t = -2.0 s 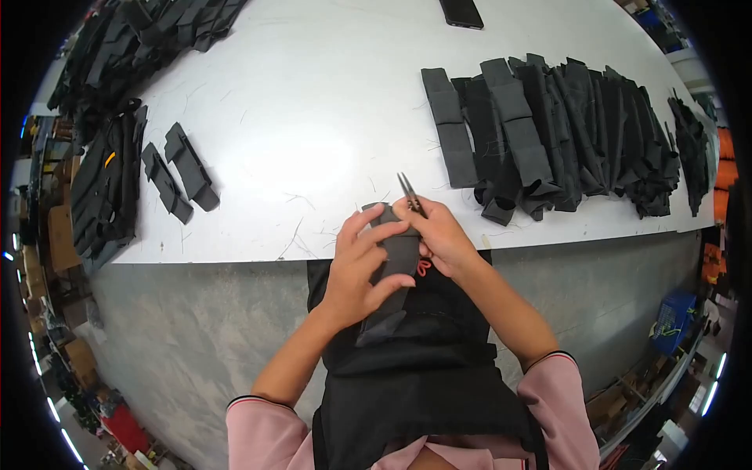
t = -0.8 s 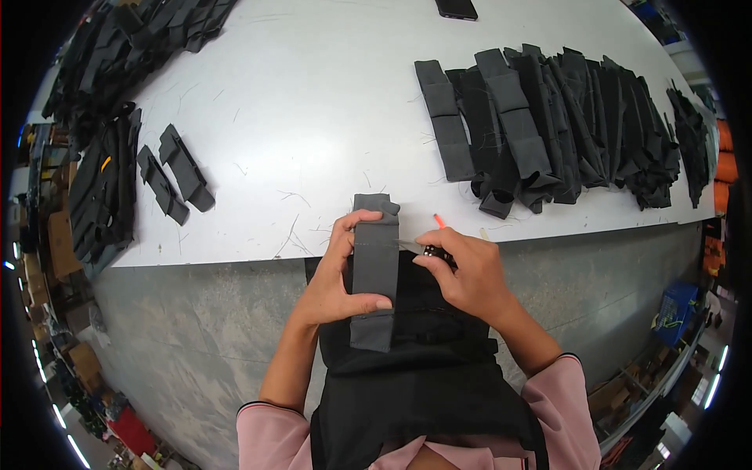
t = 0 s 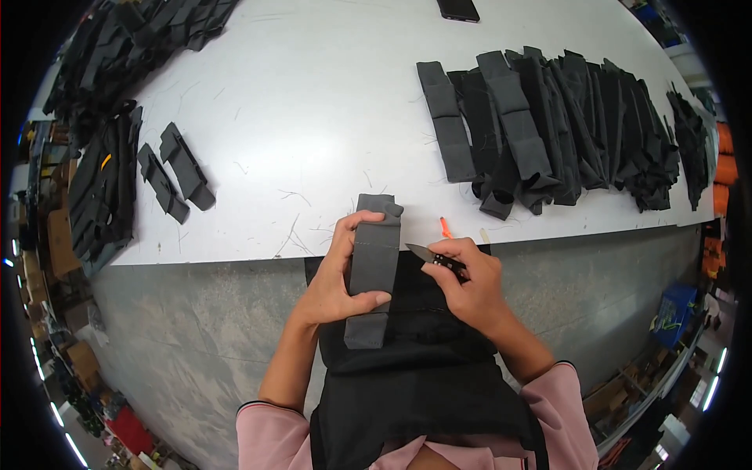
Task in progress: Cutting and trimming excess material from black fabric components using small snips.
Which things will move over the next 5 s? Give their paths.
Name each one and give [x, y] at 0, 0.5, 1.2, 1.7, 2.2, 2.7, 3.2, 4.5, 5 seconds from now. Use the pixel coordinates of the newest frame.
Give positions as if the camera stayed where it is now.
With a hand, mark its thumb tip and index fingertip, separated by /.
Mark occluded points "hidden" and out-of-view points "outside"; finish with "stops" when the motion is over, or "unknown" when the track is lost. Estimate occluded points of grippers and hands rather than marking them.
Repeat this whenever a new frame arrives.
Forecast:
black thread snips with orange cord: [435, 258] [401, 311] [438, 236] [424, 242] [424, 244] [414, 256] [438, 240] [407, 268] [419, 273]
dark gray looped fabric strap: [372, 270] [374, 250] [383, 229] [377, 233] [378, 236] [386, 243] [374, 240] [377, 251] [379, 252]
left hand: [389, 298]/[384, 238] [351, 183]/[371, 188] [388, 244]/[381, 248] [386, 245]/[376, 246] [383, 243]/[379, 248] [380, 235]/[373, 258] [364, 220]/[380, 225] [376, 229]/[385, 230] [376, 231]/[388, 236]
right hand: [422, 266]/[432, 252] [395, 304]/[384, 288] [419, 243]/[433, 224] [415, 248]/[422, 231] [421, 251]/[427, 237] [401, 250]/[400, 235] [425, 244]/[433, 229] [418, 275]/[411, 260] [419, 284]/[422, 263]

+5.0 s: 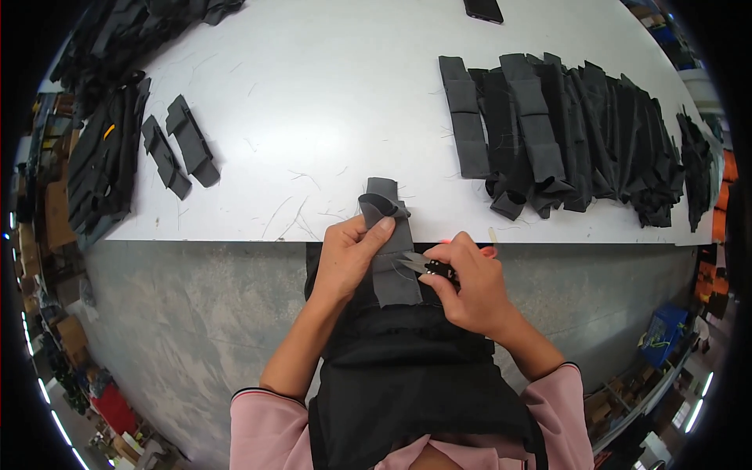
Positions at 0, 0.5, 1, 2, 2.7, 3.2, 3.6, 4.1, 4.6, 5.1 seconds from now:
black thread snips with orange cord: [430, 267] [425, 263] [437, 265] [433, 176] [432, 192] [417, 244] [411, 255] [427, 260] [442, 226] [406, 198]
dark gray looped fabric strap: [390, 242] [394, 244] [385, 240] [389, 189] [389, 209] [384, 205] [384, 203] [382, 202] [379, 205] [378, 207]
left hand: [389, 220]/[399, 227] [394, 221]/[401, 227] [379, 212]/[387, 229] [357, 166]/[382, 163] [368, 214]/[388, 187] [378, 210]/[377, 176] [387, 206]/[376, 172] [402, 213]/[376, 171] [392, 219]/[372, 178] [366, 230]/[372, 187]
right hand: [428, 278]/[434, 257] [425, 274]/[430, 255] [433, 275]/[444, 249] [407, 180]/[414, 195] [411, 196]/[408, 203] [396, 251]/[399, 228] [410, 267]/[412, 244] [427, 269]/[427, 252] [421, 238]/[437, 217] [394, 209]/[407, 187]

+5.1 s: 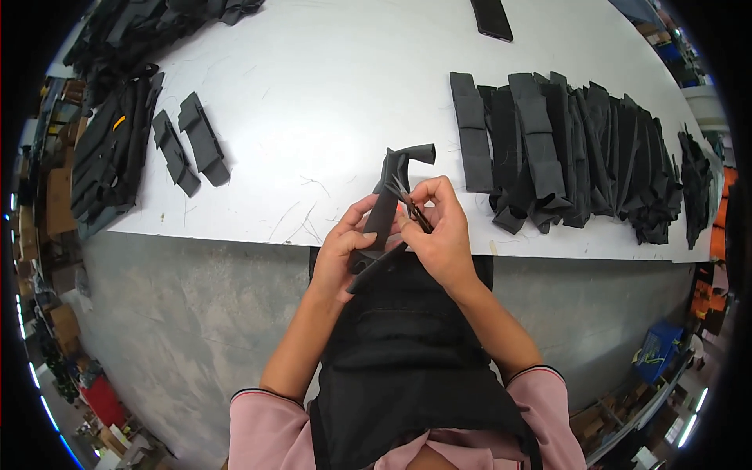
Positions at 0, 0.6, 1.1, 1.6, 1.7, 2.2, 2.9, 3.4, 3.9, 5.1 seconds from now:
black thread snips with orange cord: [414, 209] [433, 217] [450, 205] [482, 161] [471, 161] [437, 212] [429, 190] [435, 207] [430, 233] [423, 249]
dark gray looped fabric strap: [385, 216] [393, 220] [405, 226] [215, 150] stops
dark gray looped fabric strap: [472, 130] [472, 130] [472, 130] [472, 130] [467, 130] [410, 177] [404, 190] [397, 234] [396, 231] [386, 266]
left hand: [373, 238]/[380, 197] [383, 255]/[382, 201] [400, 253]/[391, 209] [200, 169]/[168, 153] [252, 172]/[219, 146] [419, 190]/[401, 164] [383, 205]/[381, 175] [379, 198]/[398, 206] [382, 201]/[399, 216] [397, 223]/[402, 248]
right hand: [401, 219]/[415, 199] [401, 229]/[424, 214] [420, 219]/[433, 206] [472, 162]/[491, 138] [455, 173]/[485, 138] [424, 211]/[422, 204] [428, 197]/[435, 171] [426, 234]/[412, 222] [429, 242]/[434, 218] [436, 255]/[424, 238]

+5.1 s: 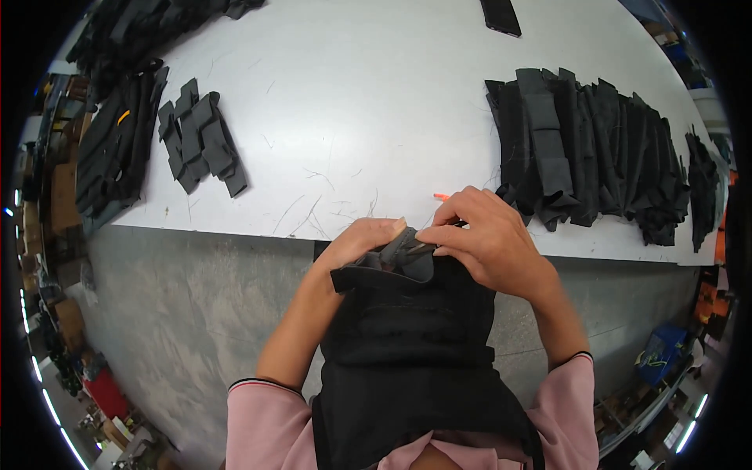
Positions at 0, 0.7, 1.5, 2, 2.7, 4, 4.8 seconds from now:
black thread snips with orange cord: [428, 244] [421, 254] [432, 274] [440, 275] [426, 278] [446, 289] [429, 250]
dark gray looped fabric strap: [390, 261] [394, 275] [392, 286] [392, 287] [393, 295] [428, 236] [387, 201]
left hand: [402, 217]/[406, 243] [417, 233]/[416, 258] [418, 246]/[426, 264] [414, 253]/[420, 272] [421, 260]/[431, 275] [413, 233]/[420, 214] [406, 245]/[374, 206]
right hand: [442, 250]/[429, 232] [455, 243]/[429, 244] [435, 263]/[424, 260] [457, 281]/[440, 263] [454, 274]/[434, 274] [449, 279]/[433, 258] [439, 264]/[439, 241]

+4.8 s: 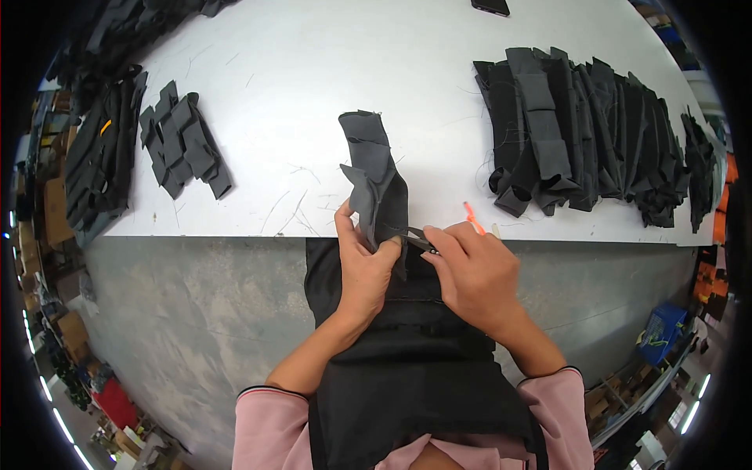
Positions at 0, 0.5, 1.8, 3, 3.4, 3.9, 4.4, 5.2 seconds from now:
black thread snips with orange cord: [423, 242] [411, 239] [410, 241] [405, 265] [405, 265] [418, 264] [404, 238] [435, 247]
dark gray looped fabric strap: [377, 192] [370, 189] [345, 171] [355, 174] [360, 176] [364, 176] [365, 186] [378, 197]
left hand: [399, 237]/[364, 197] [393, 234]/[353, 198] [330, 176]/[378, 167] [331, 180]/[375, 166] [335, 180]/[377, 167] [337, 184]/[375, 171] [358, 201]/[377, 187] [357, 202]/[378, 196]
right hand: [435, 256]/[433, 232] [423, 255]/[422, 232] [401, 248]/[406, 227] [406, 269]/[412, 254] [408, 269]/[410, 257] [413, 268]/[418, 254] [409, 244]/[414, 230] [436, 247]/[442, 237]

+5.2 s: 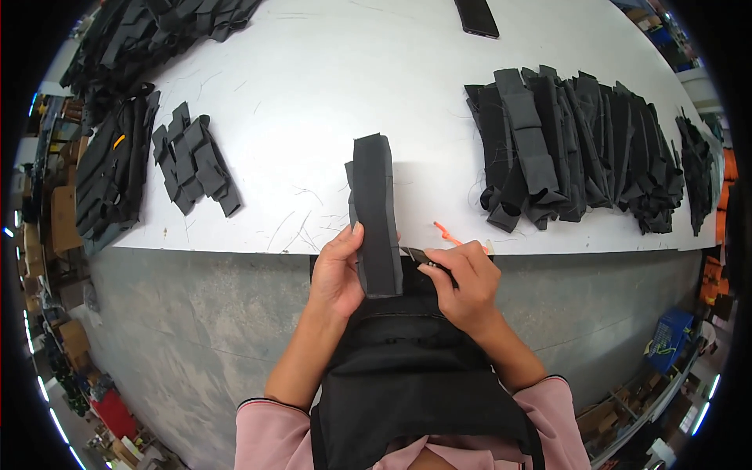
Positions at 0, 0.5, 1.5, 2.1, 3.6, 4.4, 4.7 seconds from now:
black thread snips with orange cord: [428, 261] [392, 272] [409, 268] [436, 249] [441, 245] [430, 226] [443, 227]
dark gray looped fabric strap: [375, 216] [370, 229] [376, 231] [380, 247] [390, 258] [392, 274] [391, 272]
left hand: [355, 221]/[375, 216] [376, 228]/[380, 253] [375, 229]/[388, 249] [366, 225]/[384, 219] [404, 259]/[398, 226] [406, 255]/[406, 242] [380, 225]/[406, 211]
right hand: [429, 262]/[434, 251] [383, 281]/[390, 263] [396, 276]/[403, 254] [429, 257]/[438, 234] [435, 247]/[436, 233] [410, 233]/[412, 211] [431, 234]/[439, 213]

